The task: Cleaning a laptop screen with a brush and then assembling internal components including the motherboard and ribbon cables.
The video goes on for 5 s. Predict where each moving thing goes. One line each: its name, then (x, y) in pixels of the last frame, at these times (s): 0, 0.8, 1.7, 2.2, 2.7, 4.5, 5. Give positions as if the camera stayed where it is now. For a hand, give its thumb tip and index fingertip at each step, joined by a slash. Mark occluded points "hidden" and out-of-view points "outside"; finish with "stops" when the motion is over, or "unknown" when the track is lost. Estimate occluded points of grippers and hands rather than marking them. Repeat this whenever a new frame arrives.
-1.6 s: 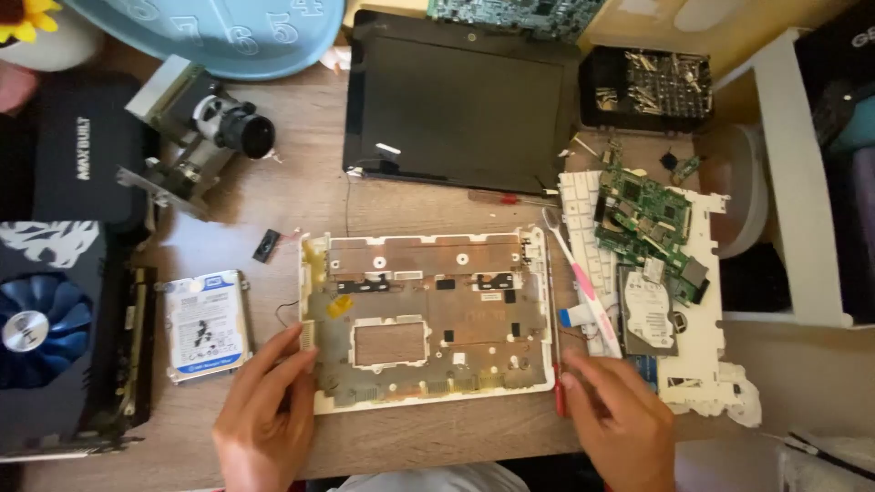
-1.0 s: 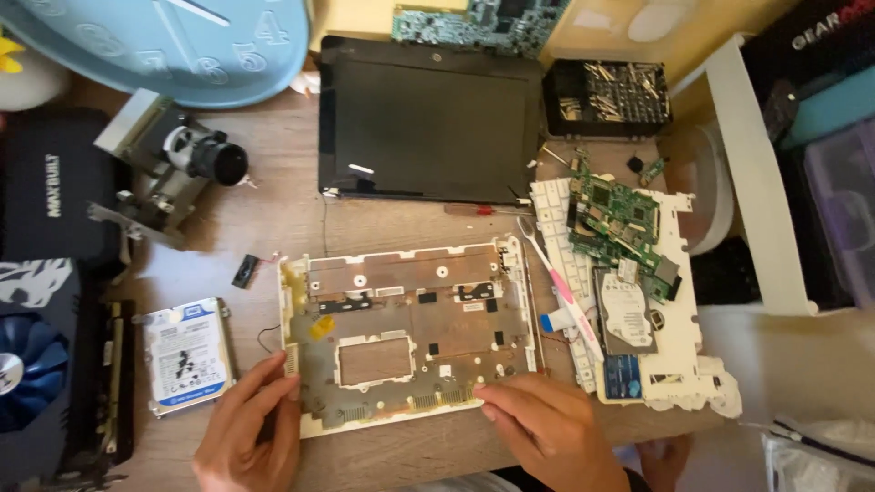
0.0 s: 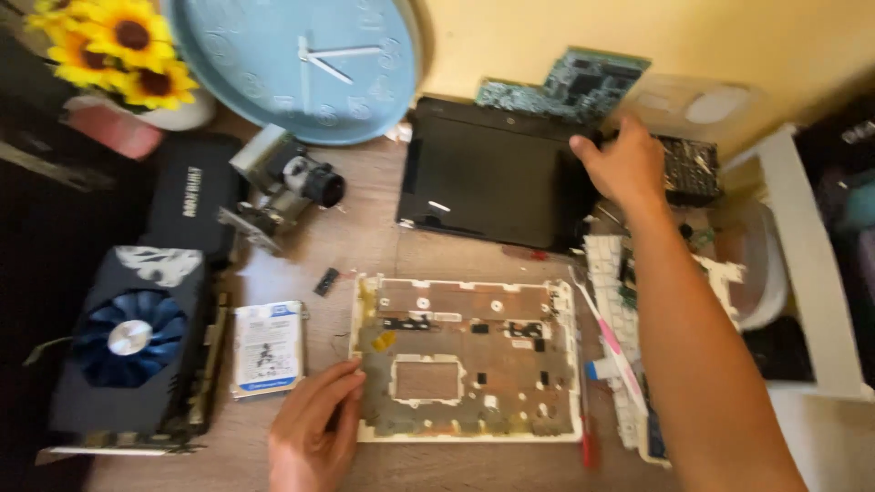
black laptop screen panel: (498, 178) (515, 159) (655, 99) (720, 199) (694, 199) (546, 386) (376, 341)
left hand: (355, 390)/(361, 378) (348, 393)/(361, 376) (344, 376)/(325, 294) (396, 393)/(352, 263) (406, 400)/(377, 307) (410, 426)/(436, 388) unknown
right hand: (575, 138)/(620, 121) (615, 129)/(633, 126) outside unknown

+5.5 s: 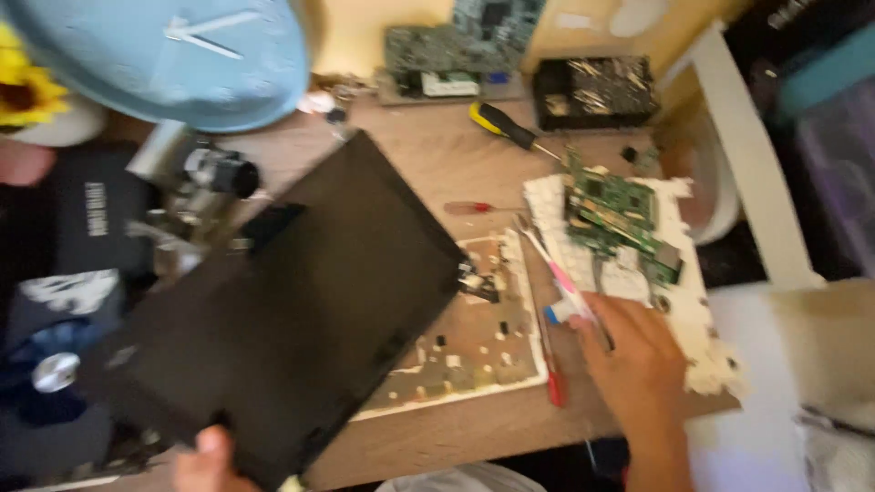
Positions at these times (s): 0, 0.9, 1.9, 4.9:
black laptop screen panel: (280, 321) (378, 279) (443, 294) (450, 262)
pink and white toothbrush: (565, 280) (420, 397) (469, 363) (481, 364)
left hand: (213, 430)/(223, 454) (301, 392)/(315, 365) (362, 412)/(357, 392) (348, 400)/(361, 400)
right hand: (579, 313)/(584, 297) (452, 370)/(447, 319) (520, 371)/(507, 350) (507, 379)/(506, 335)

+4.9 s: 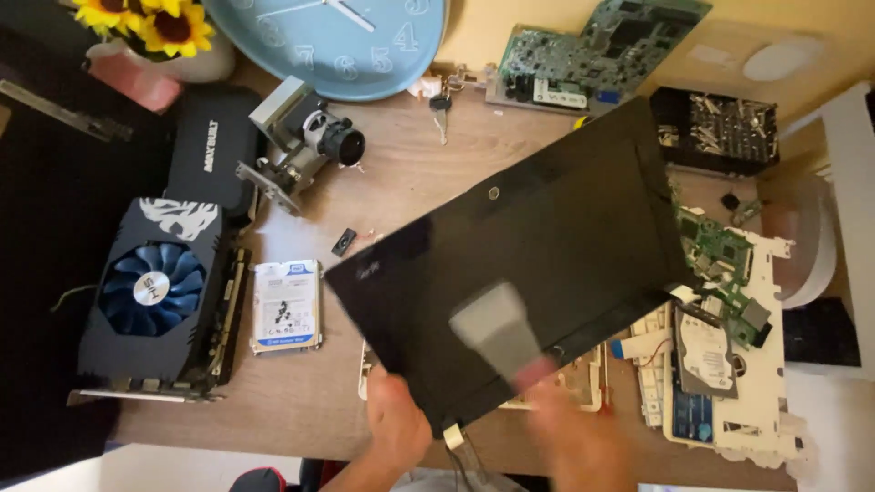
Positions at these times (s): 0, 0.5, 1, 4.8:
black laptop screen panel: (517, 267) (538, 278) (465, 240) (542, 312)
pink and white toothbrush: (536, 373) (485, 390) (612, 373) (684, 385)
left hand: (392, 377)/(401, 380) (398, 380)/(407, 390) (324, 354)/(351, 331) (433, 357)/(455, 358)
right hand: (567, 394)/(573, 350) (490, 401)/(474, 388) (634, 399)/(636, 347) (679, 405)/(683, 372)

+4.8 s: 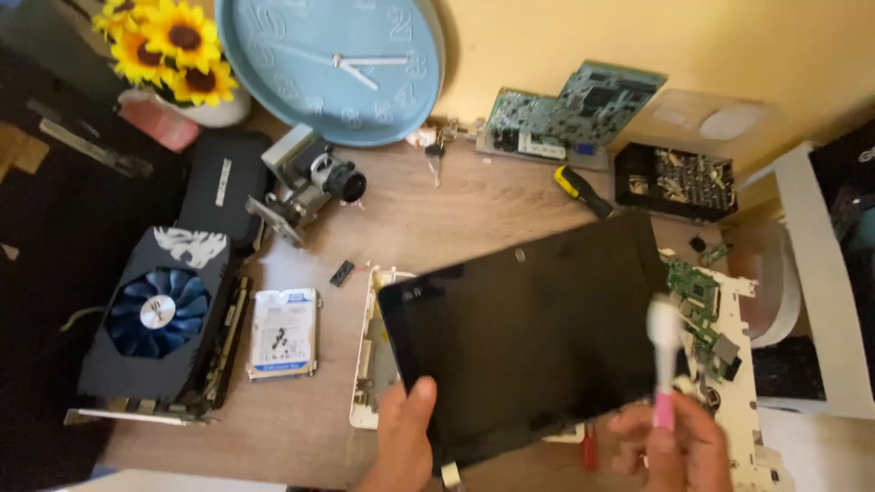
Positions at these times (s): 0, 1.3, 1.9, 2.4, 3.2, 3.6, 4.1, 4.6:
black laptop screen panel: (530, 339) (488, 299) (510, 316) (540, 324) (522, 301) (524, 304) (471, 289) (460, 282)
pink and white toothbrush: (663, 407) (549, 381) (504, 397) (462, 416) (469, 450) (472, 457) (544, 423) (489, 481)
left hand: (426, 383)/(448, 384) (378, 404)/(374, 388) (380, 402)/(392, 414) (404, 465)/(411, 476) (377, 364)/(419, 337) (378, 359)/(419, 344) (344, 366)/(387, 341) (329, 362)/(367, 341)
right hand: (658, 426)/(662, 396) (521, 426)/(510, 408) (507, 422)/(496, 384) (484, 416)/(491, 413) (504, 459)/(473, 431) (500, 491)/(471, 441) (530, 468)/(520, 452) outside/(496, 475)

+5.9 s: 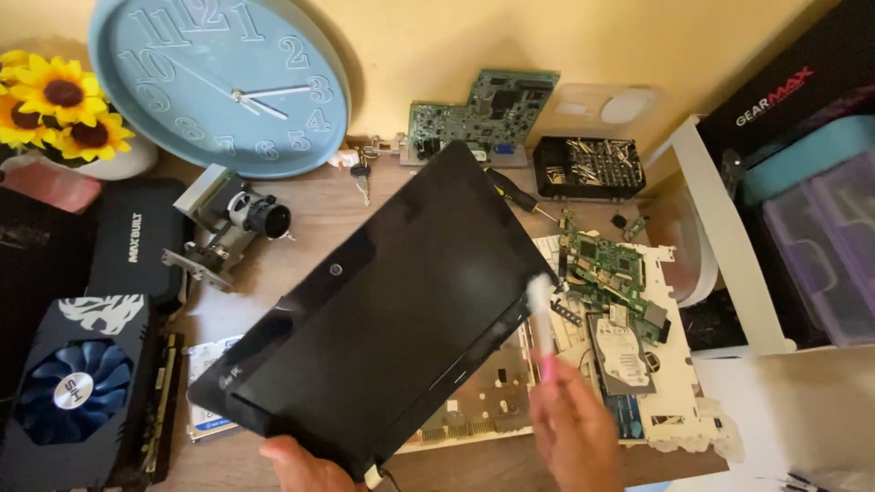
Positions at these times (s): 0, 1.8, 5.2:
black laptop screen panel: (386, 321) (339, 320) (513, 351)
pink and white toothbrush: (548, 364) (559, 392) (448, 402)
left hand: (277, 460)/(280, 448) (217, 444)/(226, 410) (331, 410)/(385, 379)
right hand: (541, 383)/(520, 358) (569, 398)/(548, 379) (485, 414)/(442, 392)

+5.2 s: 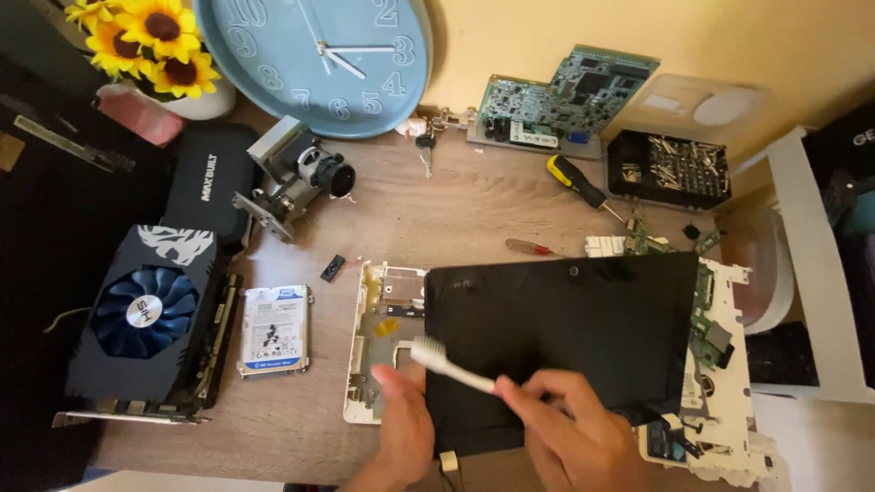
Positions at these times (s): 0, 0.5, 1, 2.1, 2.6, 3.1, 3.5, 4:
black laptop screen panel: (561, 350) (545, 314) (503, 258) (470, 258) (462, 273) (487, 305) (529, 369) hidden
pink and white toothbrush: (503, 390) hidden hidden (544, 436) (579, 413) (731, 391) (709, 369) hidden
left hand: (372, 375)/(424, 354) (367, 333)/(429, 311) (367, 341)/(385, 310) (352, 327)/(380, 306) (356, 330)/(389, 314) (350, 333)/(390, 319) (354, 343)/(399, 328) (580, 486)/(549, 348)
right hand: (539, 408)/(499, 379) outside/(573, 479) unknown

